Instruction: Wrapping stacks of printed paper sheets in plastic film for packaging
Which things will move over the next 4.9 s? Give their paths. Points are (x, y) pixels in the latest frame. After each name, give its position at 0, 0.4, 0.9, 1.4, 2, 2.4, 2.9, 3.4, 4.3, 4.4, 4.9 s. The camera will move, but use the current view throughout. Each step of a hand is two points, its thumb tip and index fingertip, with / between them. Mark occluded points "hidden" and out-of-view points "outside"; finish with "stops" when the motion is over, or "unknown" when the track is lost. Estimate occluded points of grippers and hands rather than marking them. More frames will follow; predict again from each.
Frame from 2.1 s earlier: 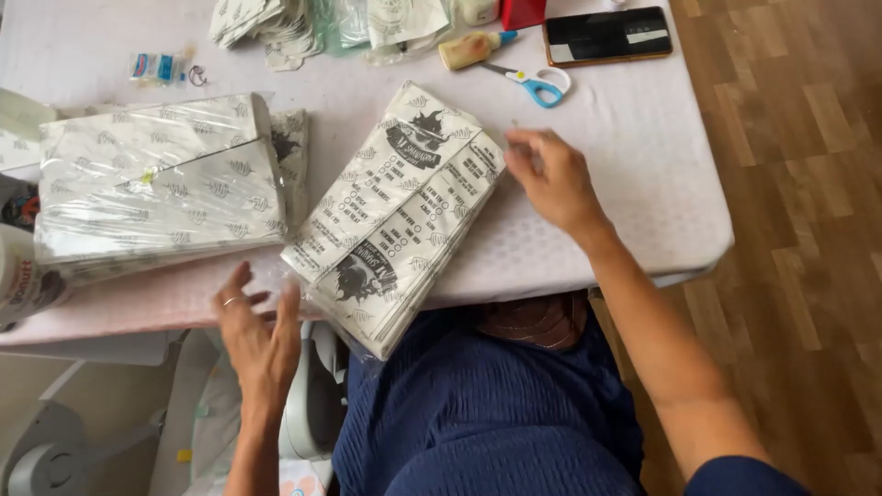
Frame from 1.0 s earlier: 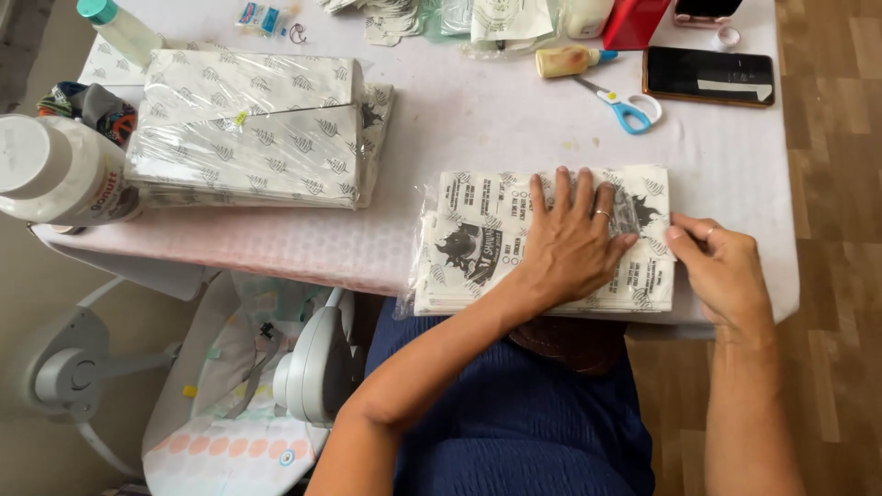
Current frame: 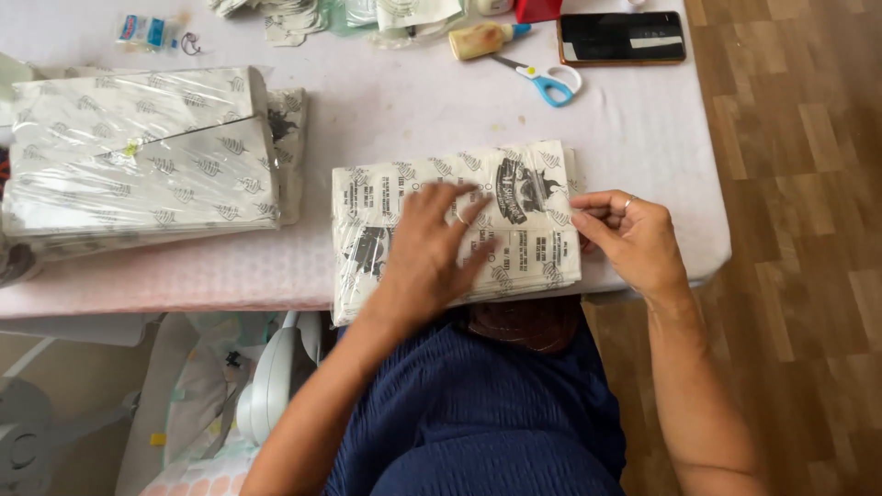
stack of black-logo printed paper sheets in clear plastic: (458, 231) (457, 232) (455, 227) (450, 228) (452, 231) (447, 229) (448, 233) (581, 31) (519, 134) (528, 138) (595, 107)
left hand: (497, 242)/(497, 198) (535, 306)/(536, 203) (542, 300)/(532, 203) (493, 218)/(485, 167) (472, 236)/(498, 147) (468, 211)/(496, 135) (512, 209)/(505, 168) (540, 41)/outside (505, 116)/(447, 23) (518, 122)/(456, 21) (586, 120)/outside
right hand: (574, 218)/(573, 202) (566, 254)/(577, 240) (558, 248)/(573, 252) (571, 230)/(573, 223) (573, 242)/(572, 215) (566, 235)/(577, 223) (568, 204)/(582, 172) (681, 59)/outside (496, 200)/(492, 7) (488, 133)/outside (684, 135)/outside

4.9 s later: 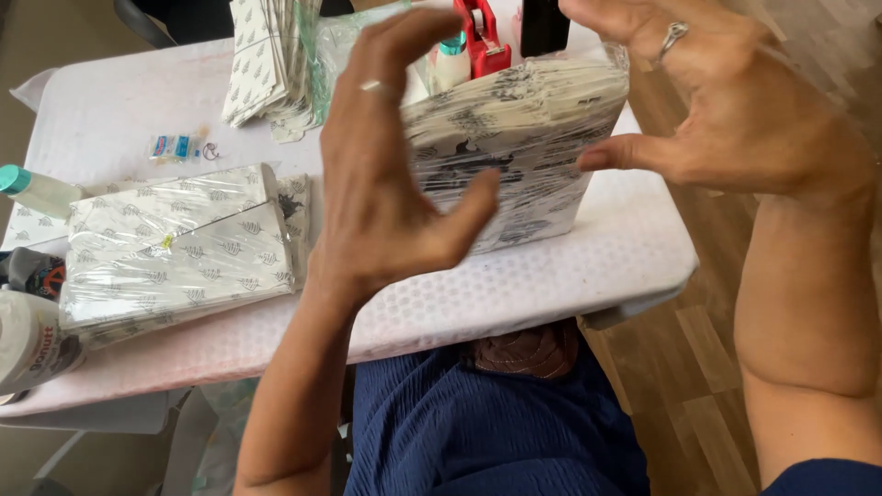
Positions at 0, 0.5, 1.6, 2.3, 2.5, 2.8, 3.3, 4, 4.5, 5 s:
stack of black-logo printed paper sheets in clear plastic: (507, 158) (518, 180) (524, 179) (520, 183) (519, 183) (515, 182) (514, 179) (516, 181) (530, 223) (528, 207)
left hand: (496, 168)/(455, 25) (555, 158)/(507, 118) (563, 188)/(519, 104) (562, 185)/(521, 103) (561, 182)/(516, 105) (561, 167)/(514, 104) (556, 166)/(513, 90) (571, 183)/(549, 148) (575, 264)/(566, 254) (551, 213)/(580, 211)
right hand: (583, 168)/(581, 17) (549, 178)/(563, 81) (579, 129)/(599, 125) (588, 166)/(603, 146) (591, 154)/(596, 154) (638, 112)/(593, 151) (613, 112)/(589, 140) (588, 167)/(599, 150) (653, 243)/(607, 230) (646, 195)/(626, 209)

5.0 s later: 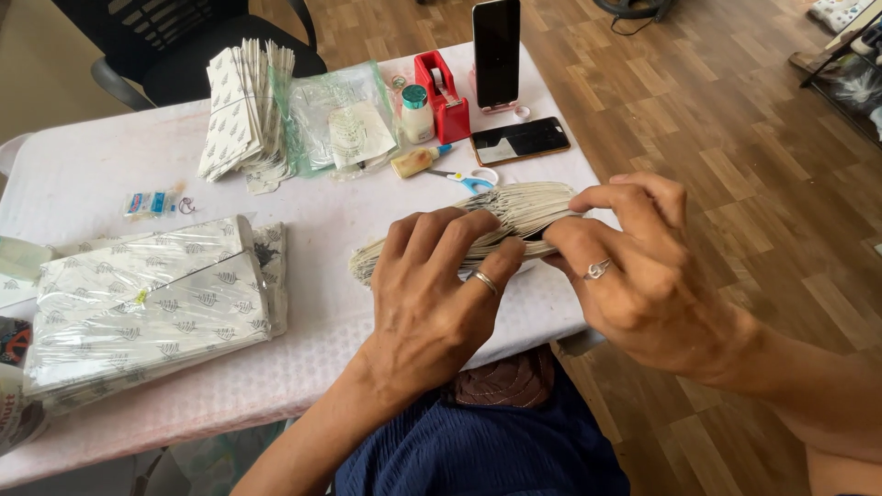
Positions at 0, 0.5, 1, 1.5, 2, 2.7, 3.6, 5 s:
stack of black-logo printed paper sheets in clear plastic: (475, 241) (474, 223) (475, 218) (473, 216) (476, 214) (475, 226) (444, 186) (438, 268)
left hand: (493, 246)/(518, 242) (504, 230)/(502, 200) (504, 224)/(498, 193) (508, 224)/(495, 190) (510, 218)/(496, 183) (497, 209)/(488, 176) (361, 172)/(346, 160) (374, 267)/(338, 255)
right hand: (573, 225)/(558, 238) (563, 228)/(544, 228) (528, 230)/(547, 216) (545, 199)/(547, 208) (541, 184)/(538, 184) (504, 245)/(501, 149) (528, 197)/(522, 182) (451, 302)/(457, 249)

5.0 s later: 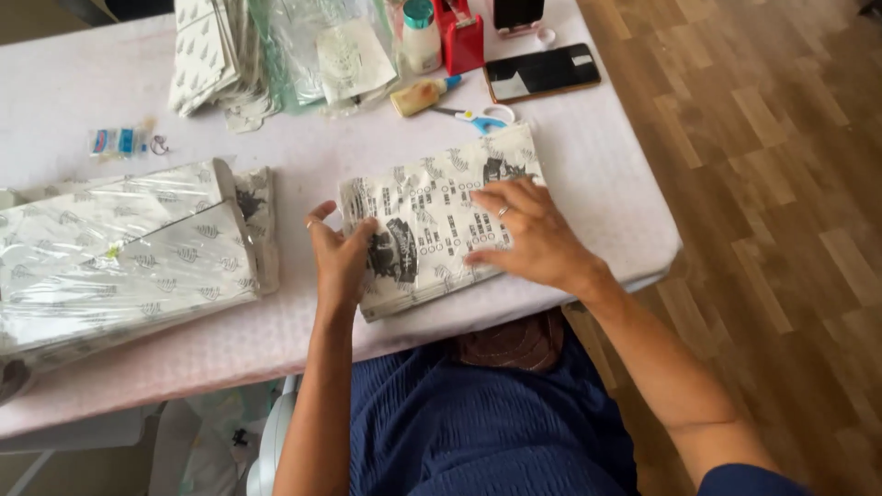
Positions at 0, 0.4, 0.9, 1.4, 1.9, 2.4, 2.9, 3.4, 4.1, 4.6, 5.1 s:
stack of black-logo printed paper sheets in clear plastic: (444, 223) (449, 233) (447, 237) (508, 148) (510, 162) (479, 178) (472, 183) (481, 188) (511, 229) (529, 223) (549, 270)
left hand: (373, 221)/(333, 206) (382, 222)/(338, 206) (369, 218)/(350, 212) (338, 273)/(383, 171) (429, 260)/(451, 221) (484, 242)/(454, 221) (488, 247)/(440, 226) (474, 254)/(452, 220) (420, 264)/(393, 250) (454, 243)/(431, 243) (476, 312)/(468, 285)
right hand: (458, 262)/(467, 202) (459, 304)/(470, 244) (510, 258)/(473, 228) (564, 178)/(531, 139) (580, 213)/(582, 203) (525, 221)/(543, 208) (510, 249)/(536, 211) (510, 257)/(533, 219) (519, 268)/(517, 237) (567, 238)/(612, 200) (606, 226)/(569, 235)

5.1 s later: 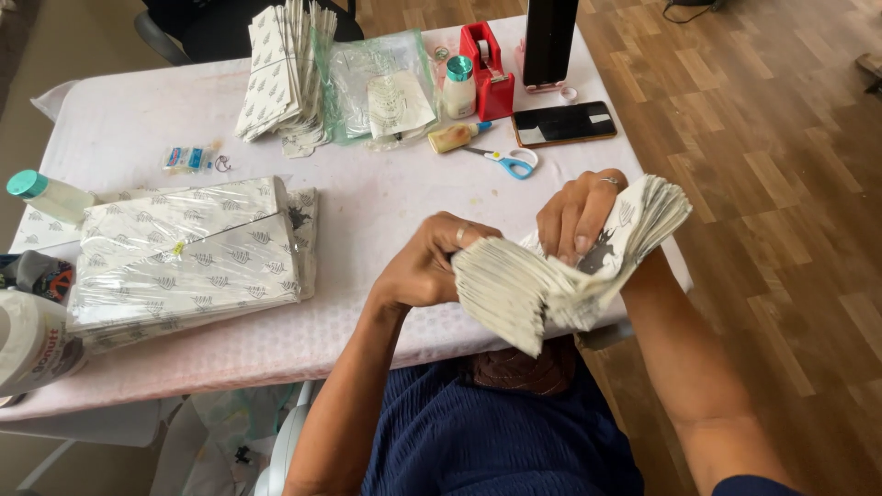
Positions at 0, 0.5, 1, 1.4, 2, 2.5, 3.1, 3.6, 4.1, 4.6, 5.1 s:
stack of black-logo printed paper sheets in clear plastic: (565, 276) (545, 206) (548, 224) (539, 210) (536, 211) (533, 213) (524, 213) (520, 209) (517, 211) (511, 210) (510, 214)
left hand: (500, 307)/(495, 283) (496, 224)/(494, 204) (501, 229)/(500, 211) (533, 232)/(492, 145) (516, 238)/(518, 156) (526, 234)/(509, 120) (555, 275)/(518, 92) (546, 242)/(489, 166) (533, 234)/(489, 141) (544, 189)/(484, 151) (523, 205)/(494, 156)
right hand: (615, 241)/(583, 249) (546, 209)/(568, 182) (545, 221)/(550, 142) (551, 206)/(551, 134) (553, 212)/(581, 122) (548, 212)/(563, 146) (557, 193)/(533, 159) (572, 203)/(558, 167) (541, 203)/(566, 163) (535, 196)/(550, 154) (585, 156)/(591, 181)

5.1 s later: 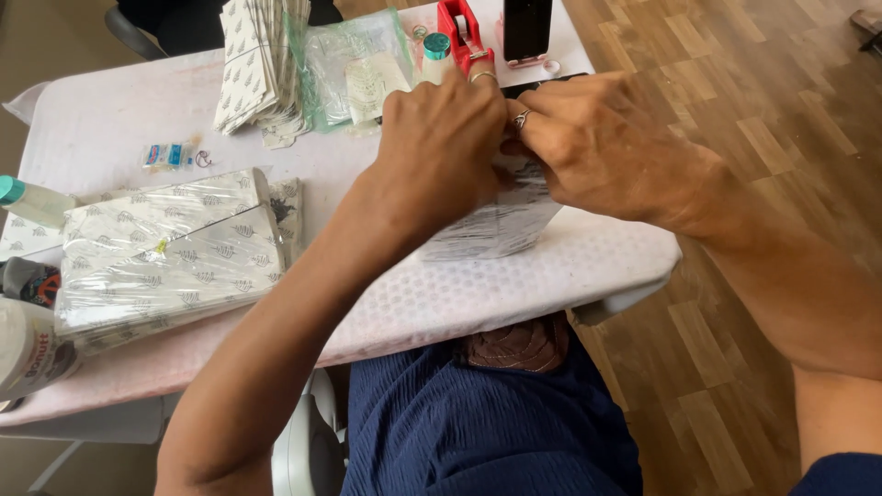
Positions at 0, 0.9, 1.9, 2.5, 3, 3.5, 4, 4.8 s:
stack of black-logo printed paper sheets in clear plastic: (489, 190) (484, 136) (470, 199) (469, 209) (460, 212) (456, 217) (470, 244) (477, 224)
left hand: (504, 180)/(470, 131) (373, 148)/(357, 150) (372, 212)/(372, 206) (479, 175)/(470, 105) (469, 211)/(468, 128) (454, 199)/(453, 110) (484, 270)/(447, 196) (429, 293)/(410, 172)
right hand: (560, 125)/(567, 150) (573, 178)/(607, 130) (575, 154)/(560, 143) (526, 192)/(560, 104) (515, 173)/(533, 168) (540, 207)/(557, 181) (581, 231)/(582, 218) (561, 184)/(539, 132)

